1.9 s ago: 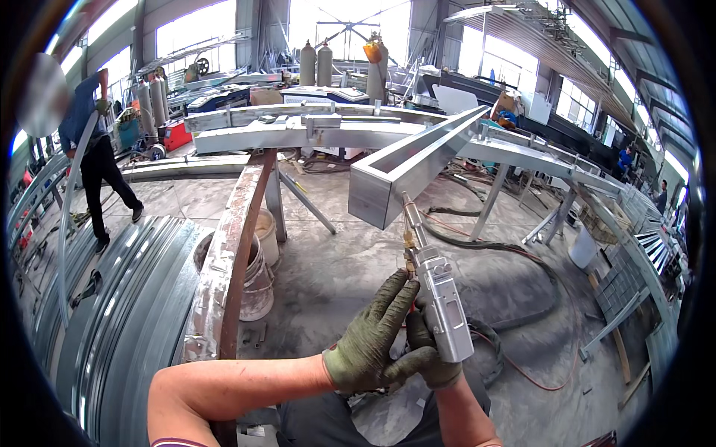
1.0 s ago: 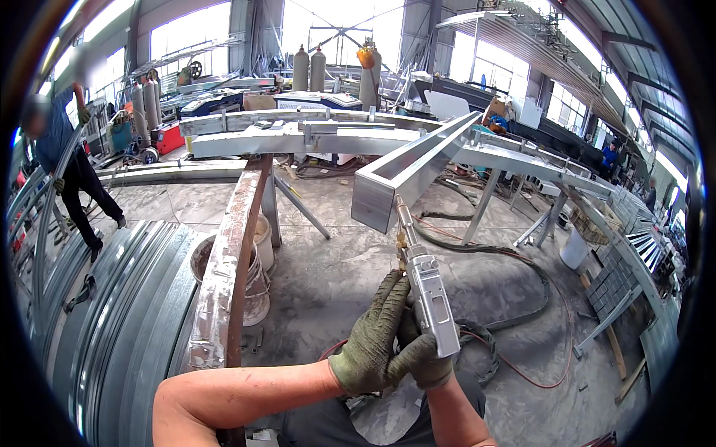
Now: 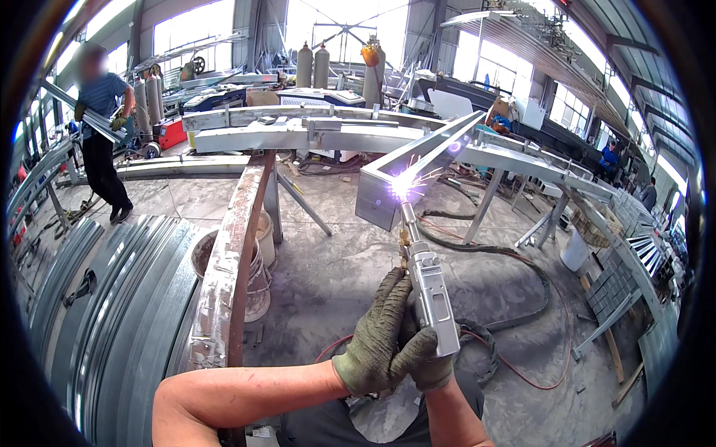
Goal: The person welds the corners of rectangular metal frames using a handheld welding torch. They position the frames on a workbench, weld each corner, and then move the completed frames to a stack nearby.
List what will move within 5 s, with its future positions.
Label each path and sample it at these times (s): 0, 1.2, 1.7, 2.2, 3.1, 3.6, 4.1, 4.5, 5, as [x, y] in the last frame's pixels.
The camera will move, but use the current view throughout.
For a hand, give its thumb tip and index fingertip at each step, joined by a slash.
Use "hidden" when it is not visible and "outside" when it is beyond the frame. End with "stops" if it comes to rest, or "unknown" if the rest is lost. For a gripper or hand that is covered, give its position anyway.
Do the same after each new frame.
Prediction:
silver handheld welding torch: [431, 291] [432, 293] [432, 295] [432, 297] [431, 300] [432, 303] stops
right hand: [406, 324]/[408, 305] [407, 331]/[411, 307] [405, 334]/[410, 310] [409, 332]/[408, 315] [412, 330]/[409, 316] [411, 332]/[410, 319] [408, 334]/[410, 321] [411, 334]/[411, 323] [419, 334]/[411, 325]

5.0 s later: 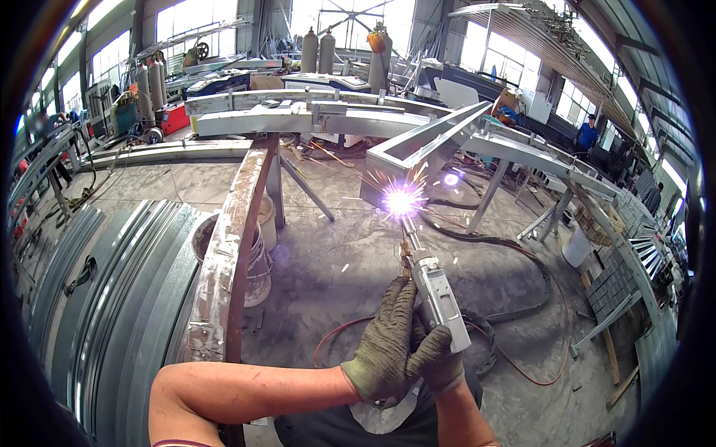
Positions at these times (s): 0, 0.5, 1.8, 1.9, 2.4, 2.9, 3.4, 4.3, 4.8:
silver handheld welding torch: [436, 295] [436, 296] [433, 300] [434, 300] [434, 301] [418, 301] [465, 303] [626, 250] hidden
left hand: [444, 338]/[411, 280] [444, 338]/[411, 283] [443, 338]/[412, 285] [445, 339]/[413, 286] [446, 337]/[416, 285] [429, 331]/[409, 294] [394, 376]/[394, 351] [496, 397]/[458, 386] [554, 303]/[511, 295]
right hand: [422, 323]/[414, 313] [433, 327]/[416, 309] [426, 328]/[414, 315] [427, 329]/[414, 317] [424, 330]/[412, 323] [398, 332]/[401, 317] [446, 315]/[448, 310] [615, 258]/[616, 261] unknown

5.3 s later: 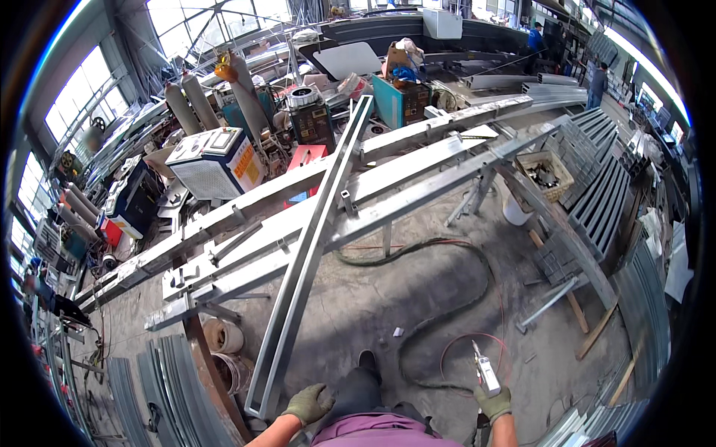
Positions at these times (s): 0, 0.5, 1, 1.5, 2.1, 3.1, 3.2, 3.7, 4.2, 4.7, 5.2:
silver handheld welding torch: [487, 374] [470, 316] [476, 260] [489, 266] [473, 256] [467, 256] [464, 246] [464, 240] [446, 131] [459, 132] [484, 149]
long rectangular metal frame: [313, 238] [324, 207] [330, 196] [338, 186] [326, 189] [323, 175] [320, 176] [344, 167] [379, 202] [424, 228] [428, 232]
left hand: [333, 400]/[321, 385] [332, 263]/[315, 245] [332, 225]/[303, 217] [344, 207]/[321, 203] [323, 205]/[307, 197] [323, 210]/[302, 198] [318, 216]/[297, 199] [337, 228]/[314, 206] [352, 250]/[336, 224] [374, 267]/[361, 241] [399, 263]/[388, 235]
right hand: [476, 392]/[483, 387] [460, 332]/[466, 331] [468, 268]/[476, 271] [476, 266]/[484, 275] [460, 261]/[469, 264] [454, 258]/[464, 267] [451, 247]/[458, 257] [450, 244]/[457, 249] [442, 136]/[443, 135] [450, 141]/[451, 137] [478, 157]/[479, 154]

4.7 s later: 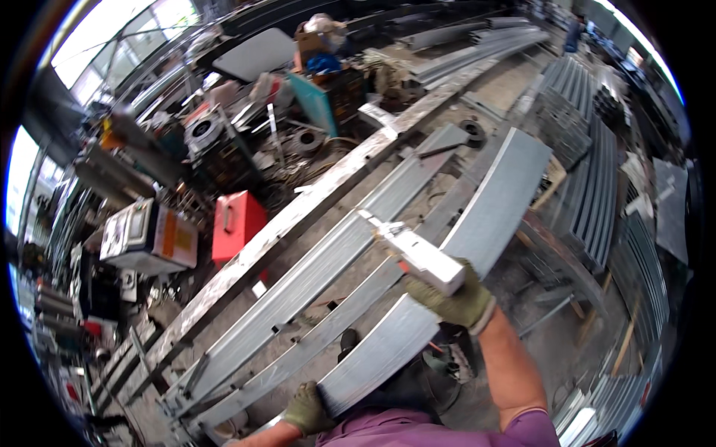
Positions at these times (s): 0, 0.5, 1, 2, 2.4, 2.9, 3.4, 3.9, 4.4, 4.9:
silver handheld welding torch: [421, 257] [465, 237] [465, 270] [486, 316] [482, 322] [470, 347] [485, 357] [521, 376] [550, 359] [536, 347]
long rectangular metal frame: [386, 346] [391, 369] [376, 364] [356, 329] [358, 324] [362, 310] [367, 292] [359, 278] [372, 281] [435, 290]
left hand: [337, 418]/[313, 387] [362, 415]/[342, 377] [327, 404]/[316, 379] [309, 337]/[324, 304] [313, 331]/[331, 301] [302, 311]/[315, 300] [311, 287]/[327, 265] [312, 261]/[313, 257] [342, 272]/[337, 255] [491, 290]/[479, 289]
right hand: [406, 292]/[407, 270] [455, 260]/[457, 243] [450, 287]/[452, 275] [465, 323]/[478, 309] [464, 324]/[470, 318] [449, 352]/[459, 344] [465, 359]/[474, 354] [506, 376]/[510, 374] [536, 358]/[544, 353] [522, 343]/[531, 341]

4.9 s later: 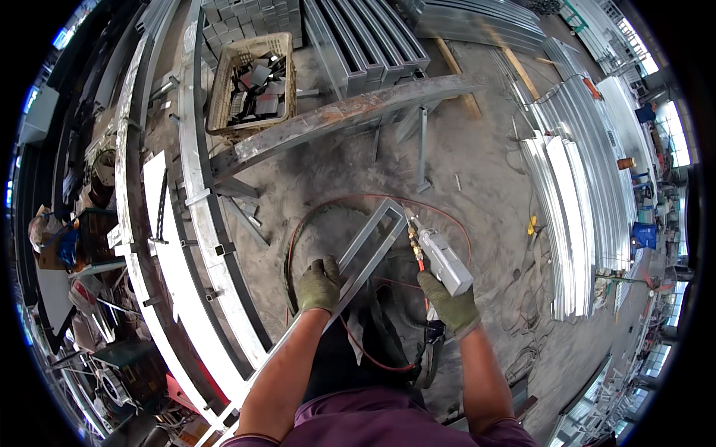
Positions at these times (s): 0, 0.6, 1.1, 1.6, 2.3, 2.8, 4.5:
silver handheld welding torch: [442, 260] [425, 253] [424, 252] [422, 253] [420, 254] stops
left hand: [334, 259]/[327, 264] [322, 264]/[321, 268] stops
right hand: [422, 280]/[430, 261] [409, 274]/[413, 257] [407, 271]/[411, 254] [403, 272]/[408, 256] [400, 273]/[408, 252] [399, 275]/[405, 261] [397, 275]/[402, 265]

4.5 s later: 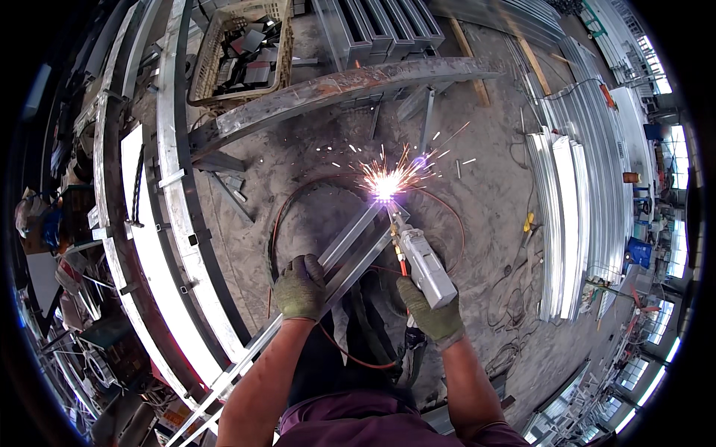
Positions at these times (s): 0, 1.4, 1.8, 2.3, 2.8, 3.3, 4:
silver handheld welding torch: [424, 265] [421, 276] [491, 276] hidden [518, 176] [480, 187] [477, 193]
left hand: [311, 260]/[311, 263] [311, 260]/[309, 263] [311, 259]/[309, 265] [320, 252]/[315, 261] [293, 267]/[289, 275] [299, 265]/[298, 271] [298, 263]/[295, 270]
right hand: [401, 285]/[408, 272] [398, 296]/[404, 288] [461, 301]/[465, 288] unknown

